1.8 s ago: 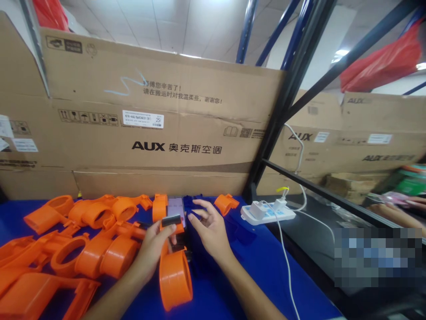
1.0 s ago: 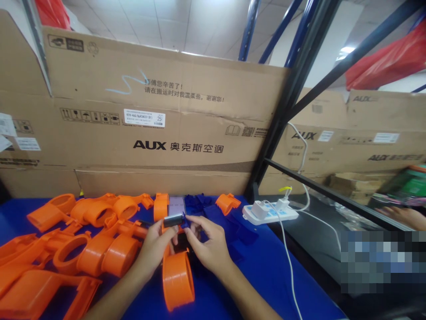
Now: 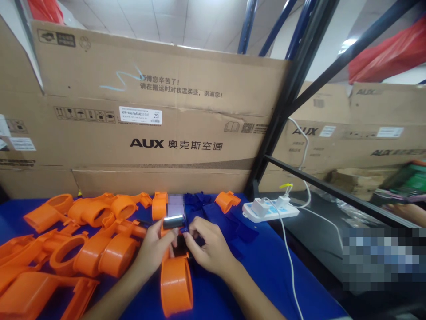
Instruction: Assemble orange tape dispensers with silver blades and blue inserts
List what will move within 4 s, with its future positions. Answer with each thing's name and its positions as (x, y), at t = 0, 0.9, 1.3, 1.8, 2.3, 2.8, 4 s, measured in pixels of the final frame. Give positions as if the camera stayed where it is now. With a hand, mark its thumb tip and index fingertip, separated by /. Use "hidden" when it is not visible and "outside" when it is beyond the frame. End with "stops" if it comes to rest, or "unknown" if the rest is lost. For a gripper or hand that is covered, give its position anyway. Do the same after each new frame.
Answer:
orange tape dispenser: (176, 274) (178, 282) (175, 282) (174, 284) (173, 283) (168, 267) hidden
small blue insert: hidden (188, 233) (181, 232) (179, 234) (177, 234) (165, 220) hidden
left hand: (178, 226)/(176, 230) (186, 235)/(179, 209) (188, 236)/(188, 216) (188, 237)/(189, 220) (188, 235)/(187, 220) (170, 213)/(177, 212) unknown
right hand: (188, 231)/(193, 240) (193, 226)/(184, 215) (184, 229)/(185, 218) (187, 224)/(188, 216) (186, 224)/(189, 227) (226, 213)/(226, 208) (188, 235)/(179, 208)

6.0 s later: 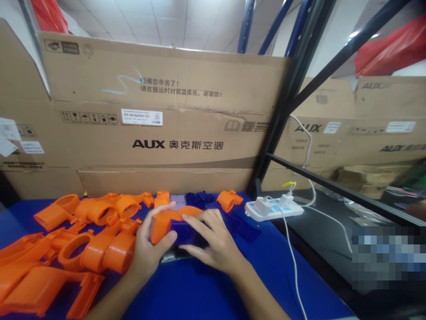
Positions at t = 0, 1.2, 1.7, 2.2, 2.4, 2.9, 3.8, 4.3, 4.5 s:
orange tape dispenser: (174, 223) (188, 237) (183, 221) (185, 220) (181, 222) (181, 224) (155, 250) (128, 250) (125, 255)
orange tape dispenser: (99, 248) (99, 248) (99, 248) (96, 251) (100, 250) (121, 227) (117, 221) (91, 218) (94, 222)
blue plastic cover plate: (184, 235) (191, 208) hidden hidden hidden hidden hidden hidden hidden
right hand: (183, 245)/(183, 216) (202, 213)/(192, 211) (189, 228)/(187, 204) (194, 215)/(187, 201) (192, 216)/(185, 203) (192, 217)/(184, 204) (162, 236)/(157, 232) (131, 240)/(138, 229) (129, 252)/(141, 229)

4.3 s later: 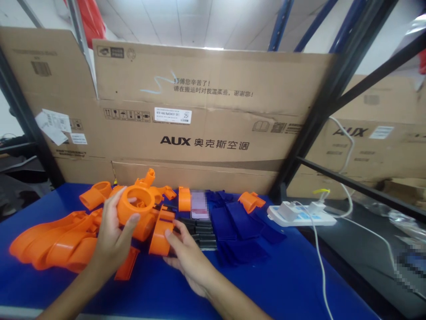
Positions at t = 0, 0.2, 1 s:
orange tape dispenser: (162, 235) (160, 238) (160, 245)
orange tape dispenser: (136, 203) (139, 206) (156, 212)
left hand: (136, 210)/(125, 188) (137, 214)/(127, 190) (154, 227)/(145, 196)
right hand: (166, 226)/(168, 218) (166, 236)/(171, 219) (164, 257)/(156, 222)

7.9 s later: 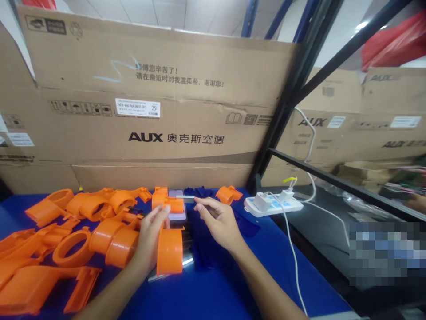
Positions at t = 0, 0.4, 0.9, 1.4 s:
right hand: (198, 205)/(193, 199) (193, 211)/(185, 207) (189, 225)/(186, 219) (198, 207)/(196, 204)

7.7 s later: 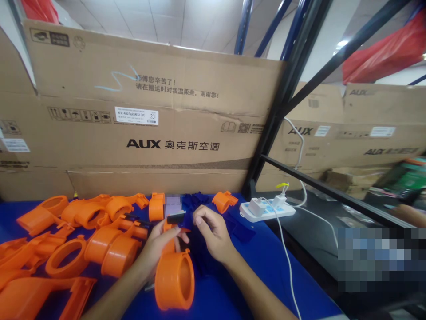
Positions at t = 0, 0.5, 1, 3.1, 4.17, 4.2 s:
orange tape dispenser: (174, 271) (179, 275) (178, 276) (182, 256) (186, 228) (186, 228)
small blue insert: hidden (187, 226) (182, 225) (166, 218) hidden hidden
left hand: (182, 225)/(181, 223) (191, 237)/(186, 213) (185, 226)/(183, 217) (170, 215)/(175, 209) (170, 218)/(162, 203) (170, 218)/(161, 203)
right hand: (196, 217)/(195, 223) (189, 218)/(187, 211) (188, 214)/(184, 214) (195, 212)/(186, 201) stops

